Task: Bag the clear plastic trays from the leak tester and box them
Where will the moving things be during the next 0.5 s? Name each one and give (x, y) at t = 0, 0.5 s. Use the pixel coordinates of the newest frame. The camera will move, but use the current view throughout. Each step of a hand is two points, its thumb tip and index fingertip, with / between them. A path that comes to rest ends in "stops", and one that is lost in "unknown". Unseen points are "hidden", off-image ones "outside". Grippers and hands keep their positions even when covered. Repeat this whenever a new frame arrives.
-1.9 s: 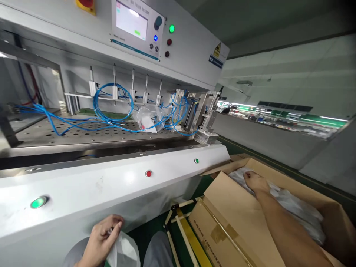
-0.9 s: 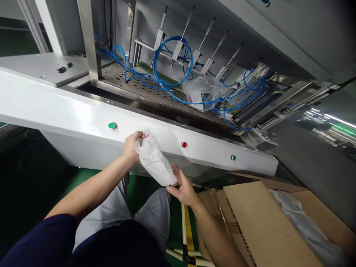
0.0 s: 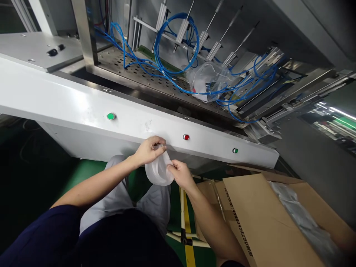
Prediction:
white protective bag: (159, 169) (170, 164)
left hand: (165, 147)/(165, 145) (170, 171)/(168, 167)
right hand: (167, 164)/(169, 169) (177, 166)/(178, 174)

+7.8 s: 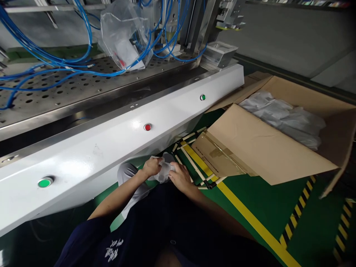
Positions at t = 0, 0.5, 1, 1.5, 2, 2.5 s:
white protective bag: (163, 171) (154, 161) (158, 162) (156, 161) (155, 165) (162, 166)
left hand: (161, 165)/(162, 158) (163, 166)/(165, 157) (162, 165)/(164, 156) (168, 168)/(175, 166) (176, 169)/(178, 161) (152, 160)/(151, 155)
right hand: (171, 174)/(170, 175) (168, 173)/(167, 174) (169, 170)/(169, 171) (168, 170)/(165, 169) (166, 172)/(165, 166) (168, 172)/(168, 164)

